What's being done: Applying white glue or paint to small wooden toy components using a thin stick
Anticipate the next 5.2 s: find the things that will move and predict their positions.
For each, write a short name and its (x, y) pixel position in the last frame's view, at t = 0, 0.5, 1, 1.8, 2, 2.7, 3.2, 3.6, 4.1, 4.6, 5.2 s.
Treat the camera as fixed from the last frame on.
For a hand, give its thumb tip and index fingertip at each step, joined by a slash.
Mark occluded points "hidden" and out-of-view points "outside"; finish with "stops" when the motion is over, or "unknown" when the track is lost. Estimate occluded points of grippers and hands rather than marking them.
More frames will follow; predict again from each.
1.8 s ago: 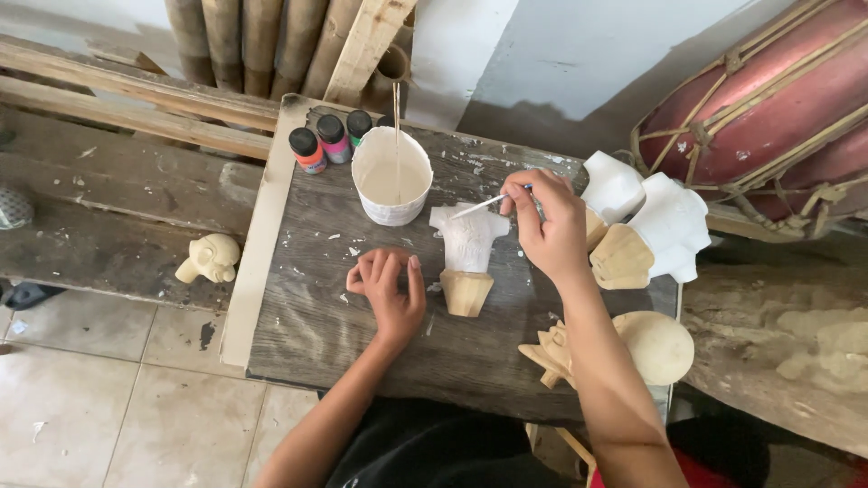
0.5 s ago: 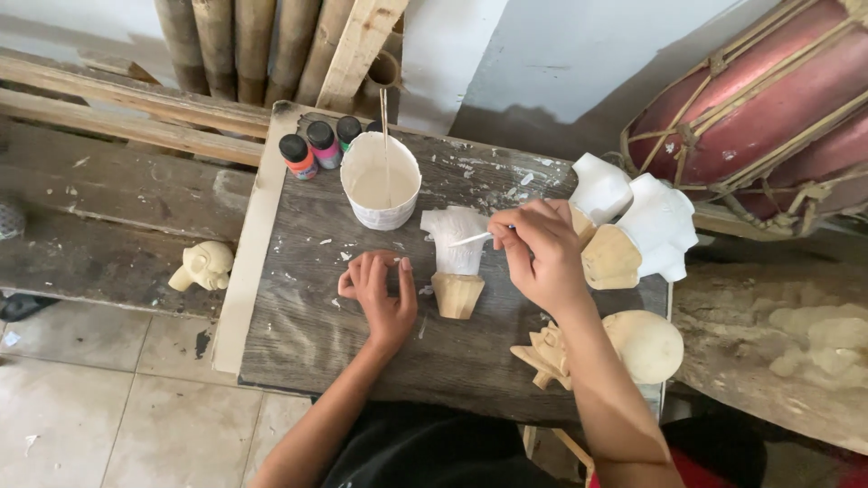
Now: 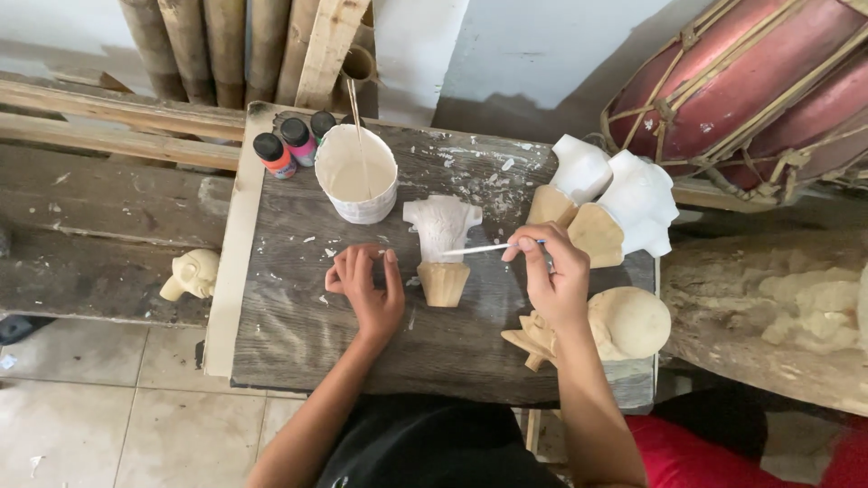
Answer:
thin white-coated paintbrush with blue handle: (494, 248) (497, 256) (497, 257) (498, 248) (498, 254) (518, 248) (517, 256) (521, 245) (524, 249) (522, 236) (521, 241)
left hand: (390, 252)/(387, 264) (391, 251)/(386, 265) (389, 251)/(386, 265) (389, 250)/(386, 266) (389, 251)/(387, 265) (389, 252)/(386, 261) (385, 253)/(386, 262) (389, 253)/(391, 268) (398, 252)/(397, 275) (397, 249)/(405, 262) (394, 248)/(405, 250)
right hand: (525, 233)/(508, 242) (539, 247)/(520, 255) (538, 249)/(522, 257) (539, 243)/(523, 247) (539, 246)/(524, 252) (563, 245)/(544, 250) (559, 247)/(540, 254) (564, 245)/(544, 249) (565, 245)/(545, 248) (549, 238)/(531, 239) (546, 246)/(531, 245)

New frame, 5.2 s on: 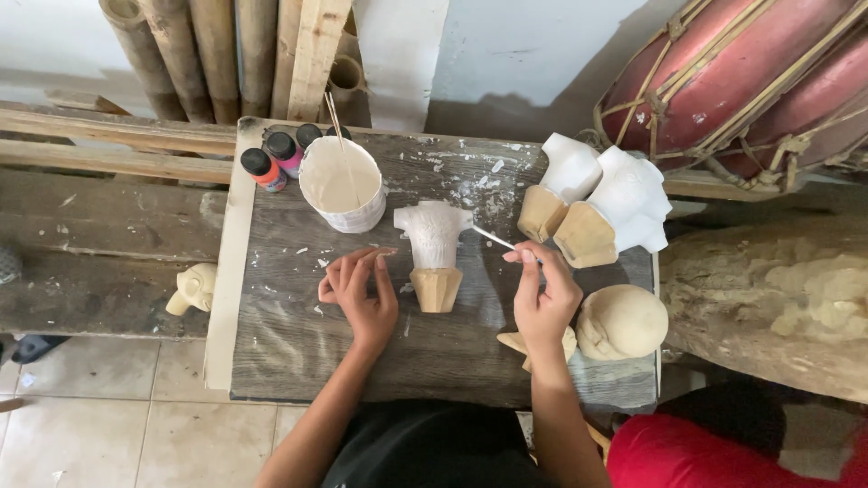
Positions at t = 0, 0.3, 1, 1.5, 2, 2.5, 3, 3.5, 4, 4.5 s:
thin white-coated paintbrush with blue handle: (506, 244) (507, 243) (505, 247) (507, 241) (502, 243) (495, 252) (485, 270) (484, 284) (474, 264) (467, 261)
left hand: (381, 256)/(392, 257) (382, 258)/(391, 258) (382, 258)/(393, 253) (388, 258)/(395, 248) (403, 259)/(403, 251) (394, 258)/(395, 244) (390, 258)/(390, 242) stops
right hand: (532, 248)/(516, 247) (533, 248)/(517, 248) (533, 250)/(517, 253) (533, 245)/(519, 247) (524, 245)/(510, 244) (517, 256)/(501, 259) (516, 268)/(499, 273) (511, 285)/(497, 289) (501, 257)/(487, 267) (485, 252)/(476, 263)

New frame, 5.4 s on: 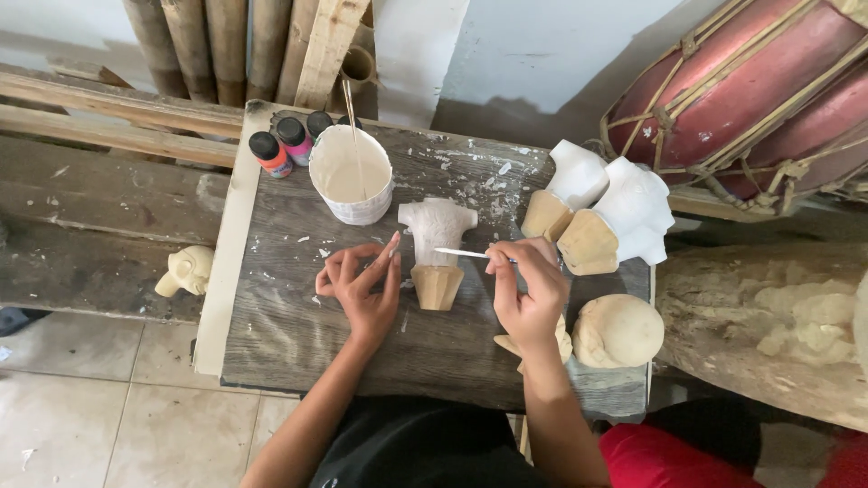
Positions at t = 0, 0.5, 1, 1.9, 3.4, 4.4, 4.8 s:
thin white-coated paintbrush with blue handle: (476, 255) (494, 258) (498, 257) (509, 260) (340, 173) (409, 172) (416, 174)
left hand: (396, 253)/(397, 238) (393, 252)/(400, 242) (399, 254)/(401, 248) (397, 255)/(396, 257) (388, 263)/(386, 259) (388, 251)/(387, 250) (390, 251)/(387, 251)
right hand: (500, 248)/(488, 257) (530, 253)/(512, 261) (542, 249)/(521, 257) (553, 254)/(529, 266) (334, 168)/(337, 169) (440, 164)/(426, 172) (460, 162)/(441, 169)

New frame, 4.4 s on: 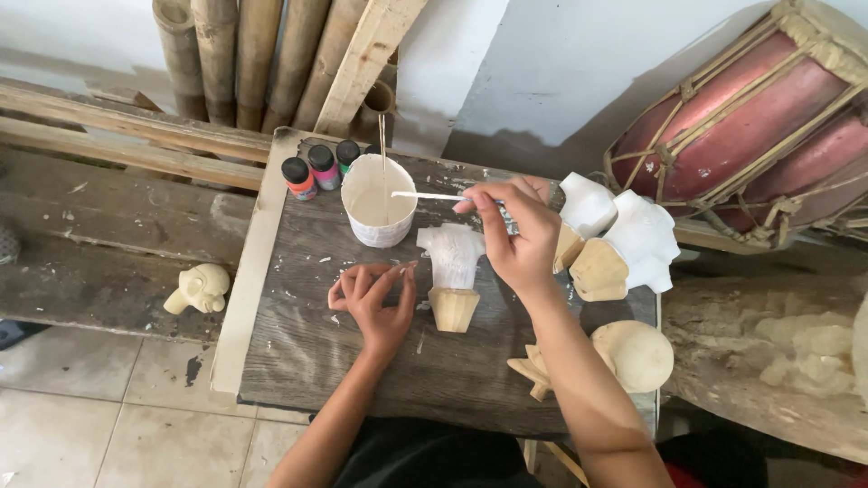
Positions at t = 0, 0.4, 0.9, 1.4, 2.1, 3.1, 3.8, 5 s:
thin white-coated paintbrush with blue handle: (446, 198) (452, 200) (528, 241) (521, 288) (519, 289) (511, 284) (506, 278) (526, 280)
right hand: (476, 191)/(462, 198) (494, 191)/(475, 197) (589, 241)/(570, 242) (565, 284)/(546, 290) (563, 287)/(545, 292) (553, 281)/(535, 287) (544, 274)/(526, 280) (571, 279)/(551, 284)

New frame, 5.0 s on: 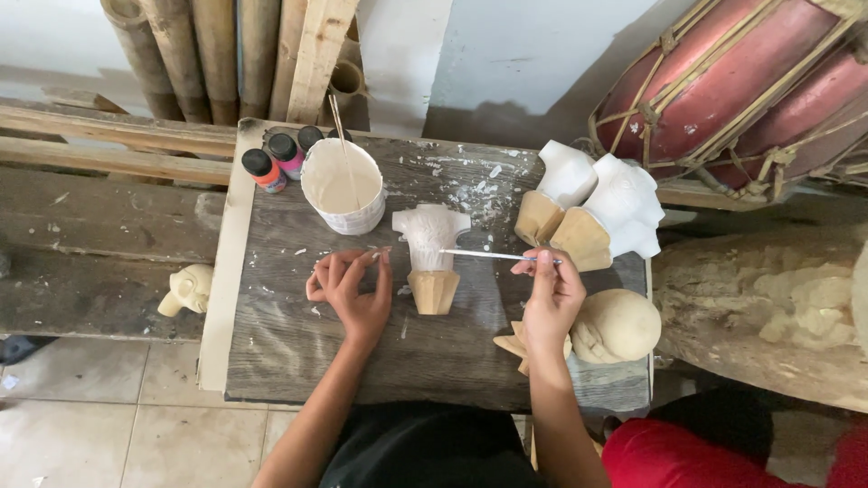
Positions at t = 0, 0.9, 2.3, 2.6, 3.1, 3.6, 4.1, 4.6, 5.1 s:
thin white-coated paintbrush with blue handle: (500, 256) (508, 253) (512, 252) (509, 253) (501, 266) (485, 267) (483, 260) (482, 257) (474, 265)
right hand: (546, 252)/(527, 258) (552, 247)/(533, 255) (553, 251)/(535, 254) (554, 253)/(533, 256) (545, 263)/(525, 268) (527, 257)/(509, 265) (521, 255)/(504, 261) (523, 254)/(503, 259) (508, 258)/(491, 266)

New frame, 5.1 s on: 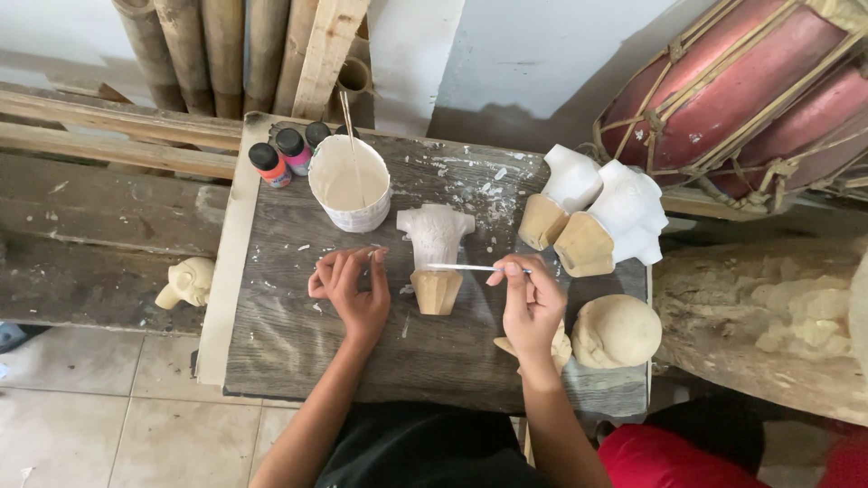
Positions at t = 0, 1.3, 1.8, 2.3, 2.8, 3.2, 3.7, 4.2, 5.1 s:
thin white-coated paintbrush with blue handle: (479, 267) (496, 265) (508, 262) (505, 265) (507, 268) (508, 266) (501, 256) (498, 238) (511, 247)
right hand: (513, 260)/(496, 268) (540, 260)/(521, 266) (553, 258)/(534, 267) (549, 258)/(531, 267) (550, 261)/(531, 271) (550, 261)/(532, 269) (547, 254)/(526, 259) (539, 236)/(520, 238) (553, 244)/(534, 248)

